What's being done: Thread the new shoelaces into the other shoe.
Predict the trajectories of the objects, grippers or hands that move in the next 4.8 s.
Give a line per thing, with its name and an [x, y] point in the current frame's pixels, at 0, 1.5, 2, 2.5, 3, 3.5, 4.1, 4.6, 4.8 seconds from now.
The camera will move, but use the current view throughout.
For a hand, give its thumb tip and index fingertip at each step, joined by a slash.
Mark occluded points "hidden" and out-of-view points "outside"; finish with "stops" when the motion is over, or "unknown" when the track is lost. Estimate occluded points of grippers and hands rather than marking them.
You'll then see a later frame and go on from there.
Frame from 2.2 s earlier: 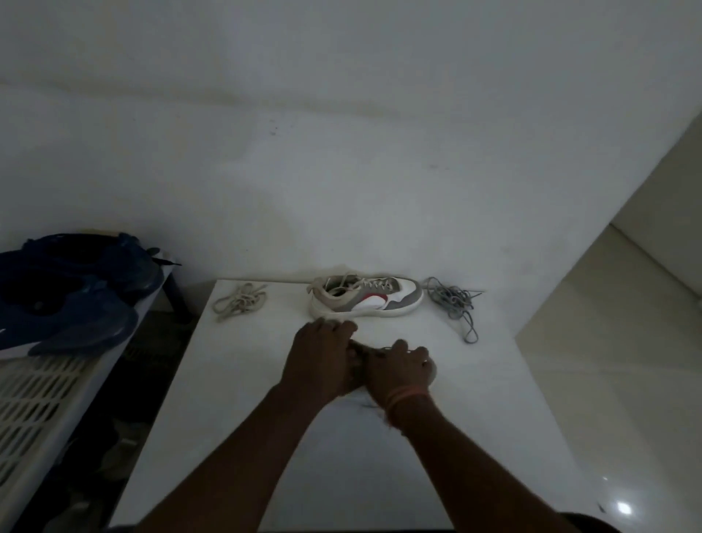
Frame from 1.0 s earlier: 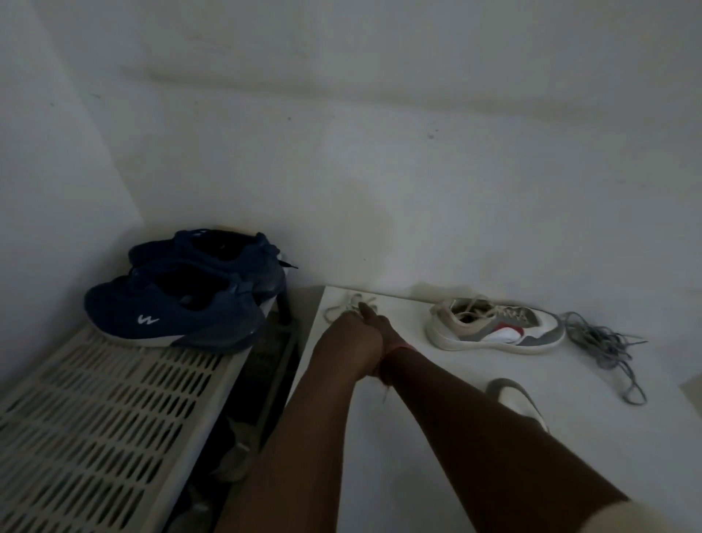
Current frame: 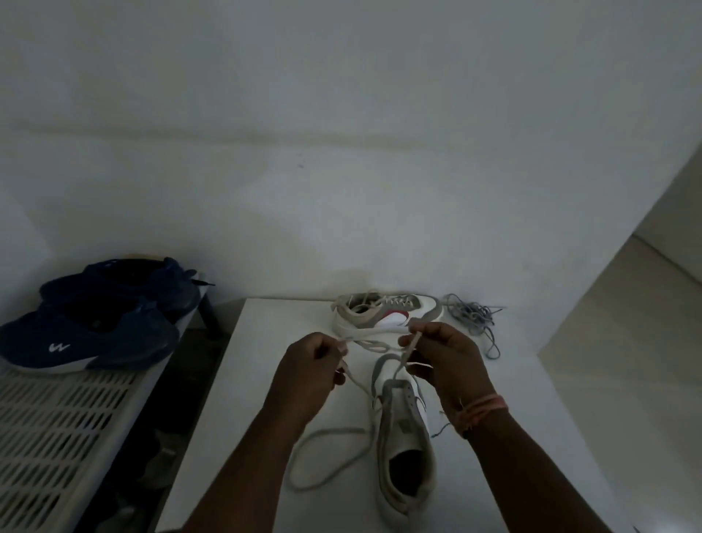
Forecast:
white and grey sneaker: [401, 431] [401, 431] [397, 438] [414, 453] [409, 455] [405, 457] [402, 458] [393, 463] [391, 461]
beige shoelace: [362, 385] [367, 411] [363, 423] [352, 371] [354, 373] [352, 370] [350, 384] stops
left hand: [340, 344]/[343, 356] [372, 365]/[352, 375] [365, 379]/[373, 389] [384, 401]/[386, 401] [386, 403]/[387, 403] [400, 404]/[381, 393] [392, 412]/[384, 415] [381, 403]/[385, 417] [384, 408]/[387, 418]
right hand: [414, 340]/[409, 333] [400, 373]/[390, 368] [400, 426]/[404, 390] [419, 414]/[400, 401] [404, 415]/[394, 403] [399, 412]/[396, 410] [403, 405]/[392, 404] [386, 410]/[385, 399] [392, 408]/[387, 405]

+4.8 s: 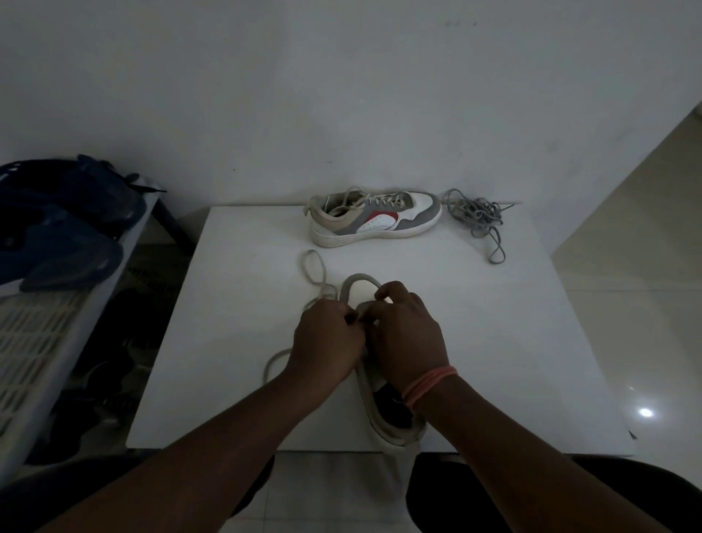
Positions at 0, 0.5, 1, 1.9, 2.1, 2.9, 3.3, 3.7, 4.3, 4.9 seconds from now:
white and grey sneaker: [373, 369] [376, 370] [384, 352] [382, 360] [376, 363] [385, 353] stops
beige shoelace: [324, 290] [324, 292] [331, 295] [359, 309] [359, 310] [331, 324] [318, 273] [410, 269] [375, 280] [386, 279]
left hand: [359, 320]/[362, 331] [359, 318]/[362, 333] [354, 321]/[352, 331] [358, 316]/[353, 324] [356, 312]/[351, 318] [350, 267]/[339, 291] [264, 178]/[275, 163] [400, 301]/[387, 274] [382, 321]/[366, 290] [371, 323]/[359, 292]
right hand: [369, 320]/[365, 316] [364, 318]/[366, 318] [443, 289]/[458, 265] [377, 312]/[375, 299] [376, 315]/[373, 307] [377, 307]/[380, 300] [382, 302]/[411, 320] [446, 198]/[448, 229] [374, 307]/[384, 306] [393, 280]/[385, 292]

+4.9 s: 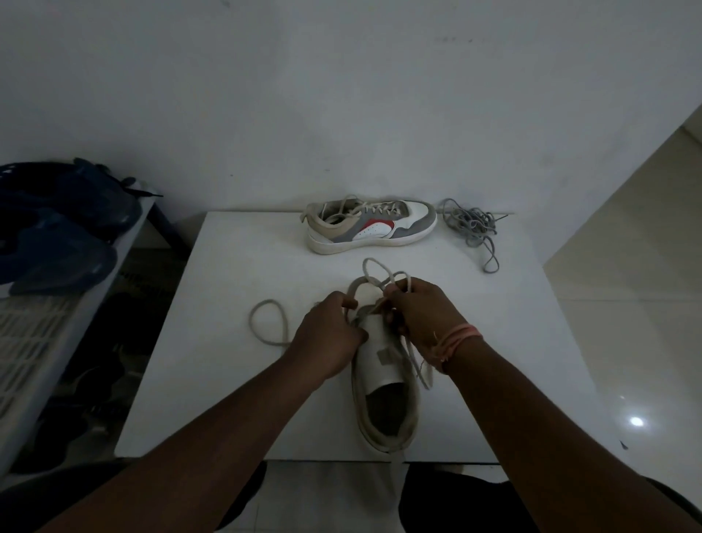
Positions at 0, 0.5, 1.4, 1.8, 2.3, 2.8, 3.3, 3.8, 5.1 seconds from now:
white and grey sneaker: [383, 358] [382, 359] [383, 361] [384, 361] [387, 363] [385, 364] [384, 366] [383, 362] [358, 372]
beige shoelace: [382, 288] [375, 274] [371, 310] [308, 305] [308, 309] [308, 312] [307, 315] [309, 313] [383, 318]
left hand: [366, 331]/[354, 300] [350, 267]/[374, 262] [370, 307]/[374, 302] [377, 311]/[381, 305] [375, 319]/[373, 333] [364, 316]/[369, 321] [369, 316]/[370, 312] [371, 316]/[357, 306] [343, 350]/[328, 346]
right hand: [388, 288]/[380, 300] [394, 272]/[390, 282] [379, 315]/[393, 304] [393, 310]/[391, 313] [385, 315]/[383, 315] [382, 324]/[389, 314] [388, 324]/[387, 312] [378, 307]/[382, 304] [451, 322]/[455, 309]

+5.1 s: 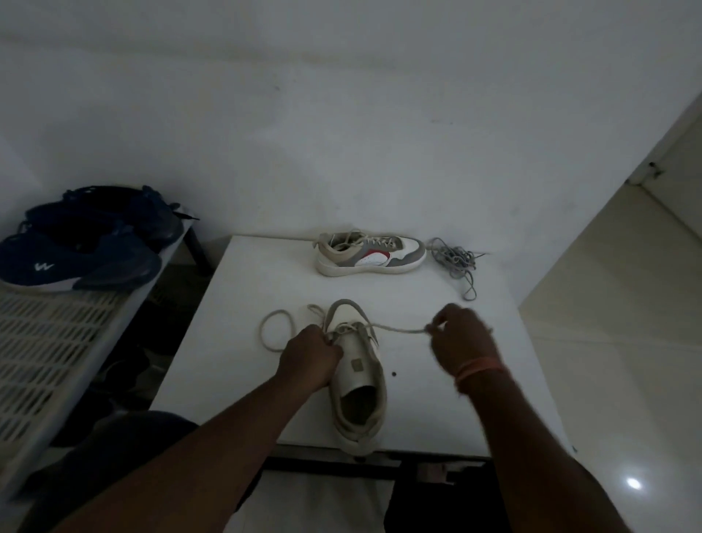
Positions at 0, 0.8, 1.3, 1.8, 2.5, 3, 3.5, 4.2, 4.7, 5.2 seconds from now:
beige shoelace: [378, 326] [377, 319] [375, 318] [397, 293] [378, 317] [354, 299] [355, 296] [358, 308] [337, 335] [340, 335]
left hand: [344, 349]/[331, 346] [345, 339]/[329, 338] [347, 323]/[334, 324] [380, 302]/[369, 337] [322, 283]/[333, 299] [355, 324]/[339, 334] [340, 342]/[336, 342] [339, 343]/[336, 339] stops
right hand: [433, 331]/[437, 322] [388, 332]/[394, 304] [385, 294]/[388, 325] [431, 273]/[426, 273] [438, 302]/[432, 302] [363, 312]/[369, 292] [372, 305]/[362, 292] [364, 313]/[368, 318] [346, 337]/[336, 332] [346, 335]/[350, 336]

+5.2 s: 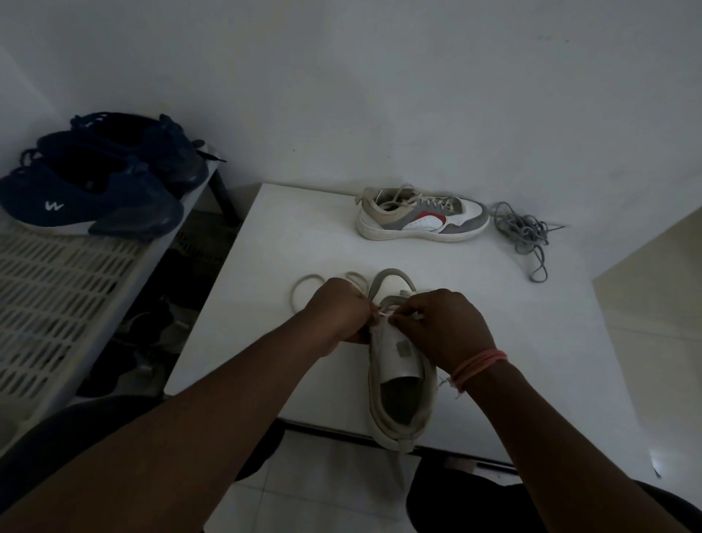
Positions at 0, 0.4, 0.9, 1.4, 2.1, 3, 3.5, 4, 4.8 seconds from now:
beige shoelace: [385, 312] [387, 310] [387, 310] [357, 277] [377, 303] [369, 293] [370, 303] [371, 314] [374, 239]
left hand: [377, 322]/[381, 318] [379, 323]/[378, 319] [372, 312]/[384, 311] [384, 313]/[387, 309] [379, 328]/[353, 337] [380, 243]/[373, 264] [344, 303]/[324, 287] [388, 282]/[362, 290] [338, 216]/[345, 239]
right hand: [393, 314]/[396, 314] [393, 320]/[397, 321] [394, 320]/[397, 322] [394, 314]/[395, 316] [403, 321]/[426, 329] [405, 320]/[426, 332] [410, 313]/[430, 325] [410, 311]/[427, 323] [478, 247]/[462, 247]

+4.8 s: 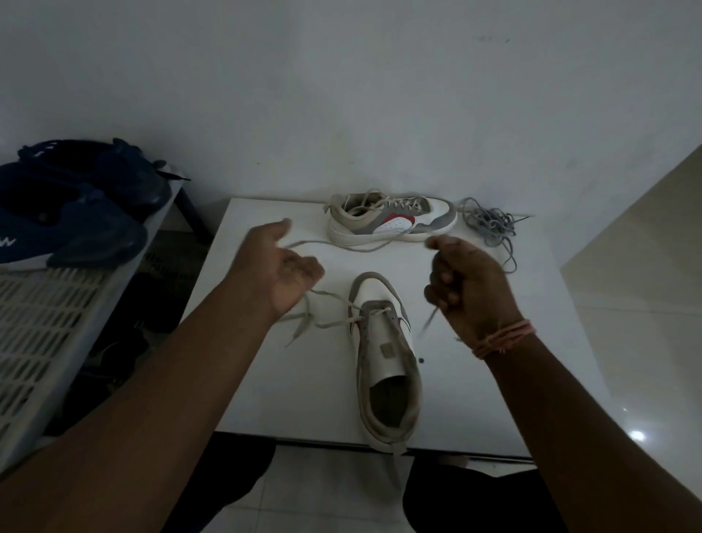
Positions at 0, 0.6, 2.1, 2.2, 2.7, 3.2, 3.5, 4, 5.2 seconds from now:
beige shoelace: [340, 246] [356, 285] [387, 308] [395, 311] [383, 309] [384, 309] [395, 311] stops
left hand: [302, 227]/[312, 248] [321, 278]/[323, 266] [391, 313]/[374, 298] [383, 316]/[359, 299] [378, 313]/[358, 324] [380, 316]/[357, 327] [381, 317]/[362, 328] [377, 315]/[357, 331] [349, 300]/[343, 316]
right hand: [441, 245]/[425, 248] [411, 287]/[395, 288] [406, 314]/[402, 321] [424, 304]/[419, 304] [410, 309]/[413, 315] [410, 309]/[412, 317] [451, 325]/[461, 317] [454, 320]/[460, 314] [435, 321]/[433, 325]

